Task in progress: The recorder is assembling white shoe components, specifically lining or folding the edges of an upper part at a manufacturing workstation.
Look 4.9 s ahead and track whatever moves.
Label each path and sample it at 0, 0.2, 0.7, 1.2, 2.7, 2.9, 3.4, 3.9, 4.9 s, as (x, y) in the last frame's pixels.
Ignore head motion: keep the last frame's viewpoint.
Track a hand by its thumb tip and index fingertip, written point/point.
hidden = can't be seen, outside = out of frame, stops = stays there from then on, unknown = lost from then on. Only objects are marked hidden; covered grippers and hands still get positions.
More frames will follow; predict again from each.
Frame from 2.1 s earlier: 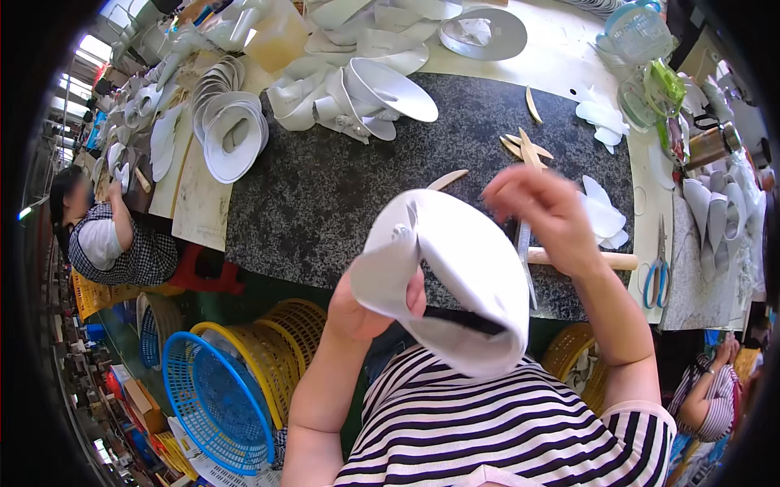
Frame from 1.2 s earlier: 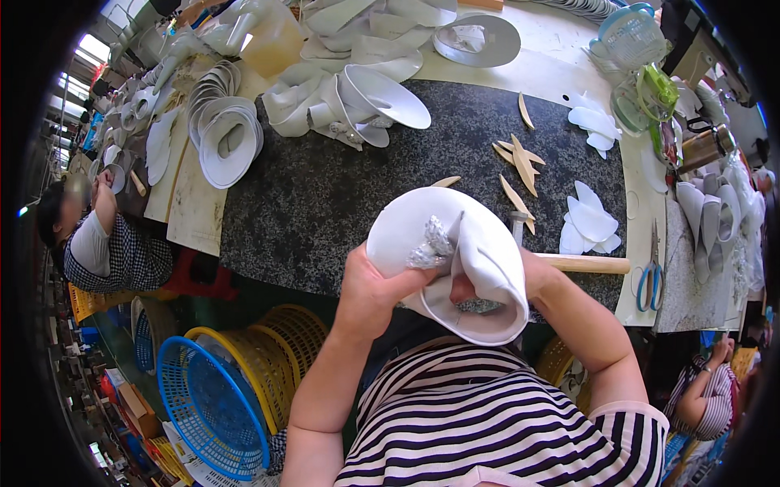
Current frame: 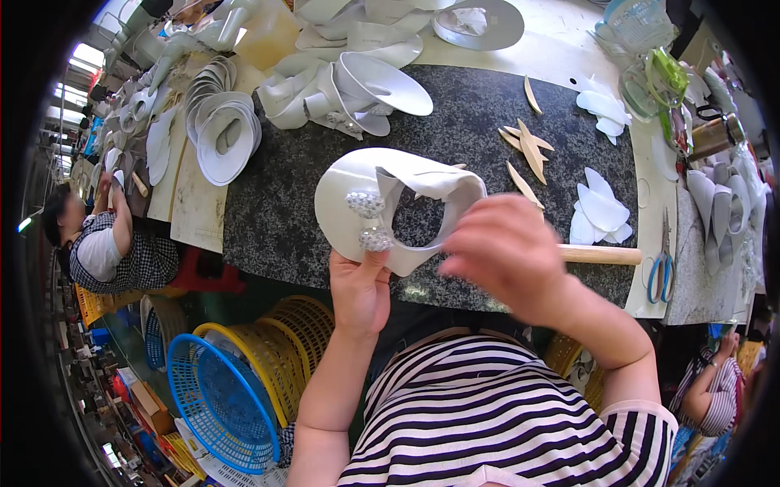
white shoe upper with rhinestone bow: (396, 209) (414, 211) (409, 214) (415, 228) (409, 218) (416, 219) (450, 263) (467, 257) (417, 236)
left hand: (380, 246)/(371, 215) (396, 253)/(387, 217) (394, 263)/(390, 233) (416, 283)/(411, 236) (394, 255)/(385, 226) (401, 257)/(391, 225) (402, 299)/(407, 243) (436, 306)/(435, 267) (389, 262)/(391, 225)
right hand: (448, 264)/(453, 239) (446, 263)/(444, 247) (436, 265)/(445, 251) (458, 265)/(456, 256) (435, 283)/(434, 260) (450, 269)/(435, 255) (496, 178)/(486, 163) (446, 283)/(449, 279) (432, 269)/(434, 261)

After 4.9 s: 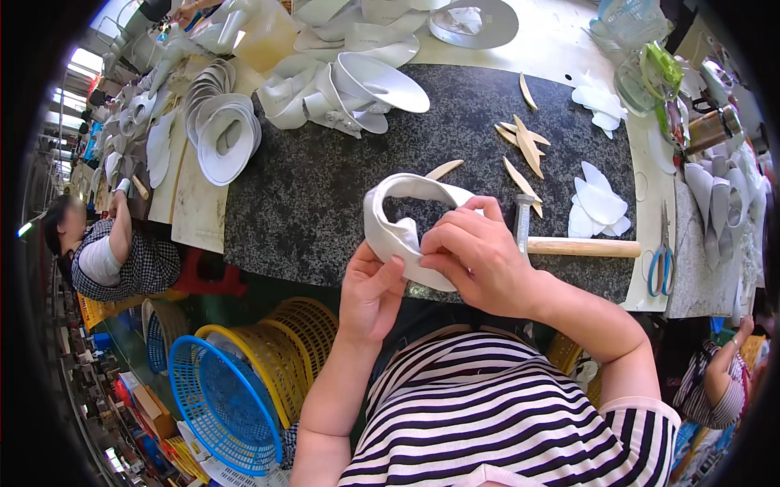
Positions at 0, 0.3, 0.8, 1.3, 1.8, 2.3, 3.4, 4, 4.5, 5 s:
white shoe upper with rhinestone bow: (414, 231) (412, 232) (425, 233) (478, 256) (442, 250) (395, 250) (394, 238) (391, 236) (372, 232) (438, 238)
left hand: (387, 258)/(388, 222) (387, 270)/(384, 229) (408, 290)/(415, 279) (440, 340)/(447, 333) (431, 321)/(427, 306) (374, 278)/(373, 228) (352, 277)/(362, 234) (365, 268)/(365, 222) (363, 278)/(342, 225) (413, 287)/(420, 260)
right hand: (430, 264)/(431, 256) (436, 265)/(435, 255) (459, 273)/(427, 255) (480, 322)/(469, 304) (468, 292)/(463, 283) (395, 246)/(403, 230) (399, 279)/(390, 260) (387, 244)/(388, 230) (398, 228)/(401, 213) (487, 269)/(465, 243)

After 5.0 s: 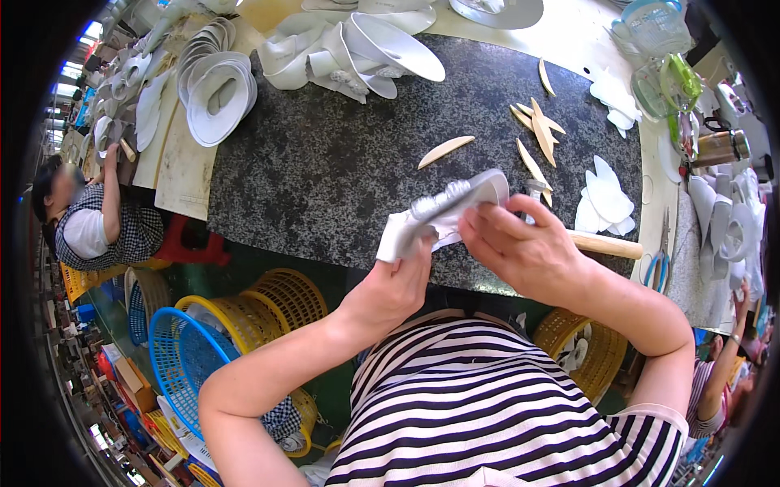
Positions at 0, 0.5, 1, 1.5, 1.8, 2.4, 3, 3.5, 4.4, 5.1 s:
white shoe upper with rhinestone bow: (441, 217) (401, 193) (413, 201) (423, 218) (421, 214) (406, 192) (389, 175) (392, 170) (396, 183) (446, 228)
left hand: (409, 267)/(419, 238) (403, 245)/(416, 204) (408, 253)/(409, 228) (414, 256)/(412, 228) (413, 252)/(414, 228) (404, 230)/(406, 221) (403, 198)/(404, 192) (403, 201)/(406, 193) (402, 219)/(411, 207) (429, 265)/(428, 229)
right hand: (491, 254)/(471, 224) (462, 263)/(450, 241) (460, 264)/(438, 230) (463, 273)/(446, 241) (465, 271)/(448, 241) (463, 286)/(451, 264) (439, 264)/(418, 225) (429, 262)/(408, 224) (437, 264)/(424, 228) (474, 277)/(454, 230)

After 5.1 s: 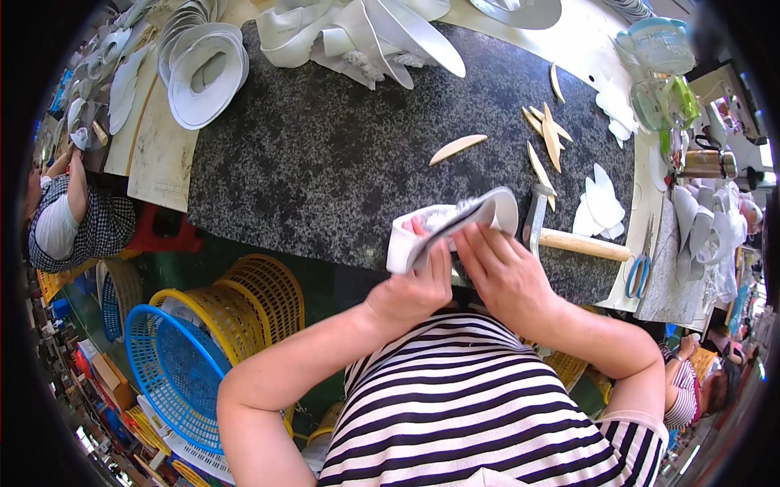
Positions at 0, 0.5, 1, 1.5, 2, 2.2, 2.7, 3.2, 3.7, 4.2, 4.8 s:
white shoe upper with rhinestone bow: (451, 228) (450, 253) (445, 191) (438, 189) (435, 196) (421, 215) (392, 215) (407, 207) (405, 200) (405, 210) (401, 211)
left hand: (431, 263)/(432, 228) (434, 264)/(447, 234) (427, 249)/(437, 230) (417, 241)/(428, 226) (419, 262)/(428, 231) (399, 276)/(410, 239) (405, 259)/(406, 241) (403, 268)/(411, 244) (402, 257)/(407, 237) (400, 271)/(407, 249) (395, 267)/(398, 249)
right hand: (477, 277)/(461, 231) (480, 290)/(459, 252) (476, 256)/(466, 237) (466, 244)/(463, 234) (460, 268)/(446, 241) (457, 273)/(448, 248) (469, 271)/(453, 246) (461, 264)/(443, 240) (440, 260)/(436, 249) (452, 280)/(436, 261) (446, 279)/(435, 255)

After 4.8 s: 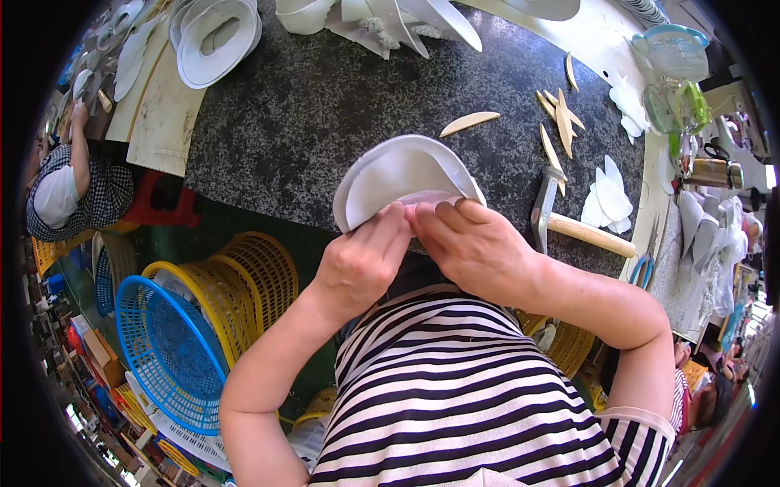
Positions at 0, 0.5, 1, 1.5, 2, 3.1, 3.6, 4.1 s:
white shoe upper with rhinestone bow: (407, 183) (377, 213) (381, 197) (460, 189) (449, 177) (438, 165) (435, 192) (442, 171)
left hand: (396, 241)/(401, 222) (359, 263)/(362, 232) (375, 254)/(383, 222) (392, 244)/(397, 214) (417, 230)/(424, 209) (411, 211)/(411, 202) (399, 219)/(415, 205) (417, 197)/(421, 187)
right hand: (449, 257)/(439, 232) (455, 267)/(447, 242) (448, 263)/(421, 232) (483, 242)/(467, 211) (472, 230)/(461, 210) (447, 210)/(453, 202) (461, 251)/(438, 218) (452, 248)/(440, 208)

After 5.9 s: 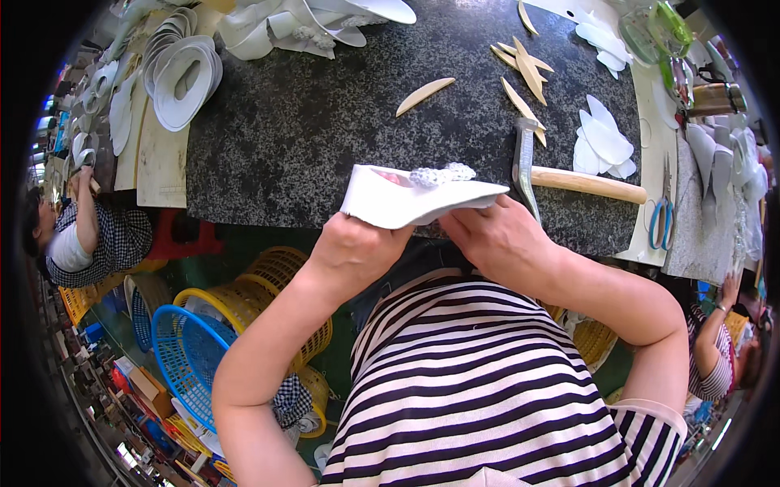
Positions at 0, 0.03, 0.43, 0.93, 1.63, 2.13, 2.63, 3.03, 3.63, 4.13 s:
white shoe upper with rhinestone bow: (420, 196) (422, 196) (445, 161) (448, 162) (446, 170) (444, 165) (443, 160) (443, 166) (443, 180) (443, 181)
left hand: (398, 214)/(410, 190) (400, 215)/(412, 191) (415, 220)/(423, 193) (420, 212)/(427, 191) (424, 207)/(429, 185) (422, 197)/(432, 176) (420, 189)/(428, 176) (419, 201)/(430, 182) (422, 218)/(432, 187) (426, 221)/(433, 189)
right hand: (463, 240)/(438, 201) (467, 241)/(442, 203) (500, 208)/(474, 179) (492, 228)/(454, 202) (481, 235)/(450, 201) (479, 232)/(453, 203) (471, 229)/(447, 188) (473, 231)/(451, 194) (477, 235)/(456, 202) (495, 240)/(469, 208)

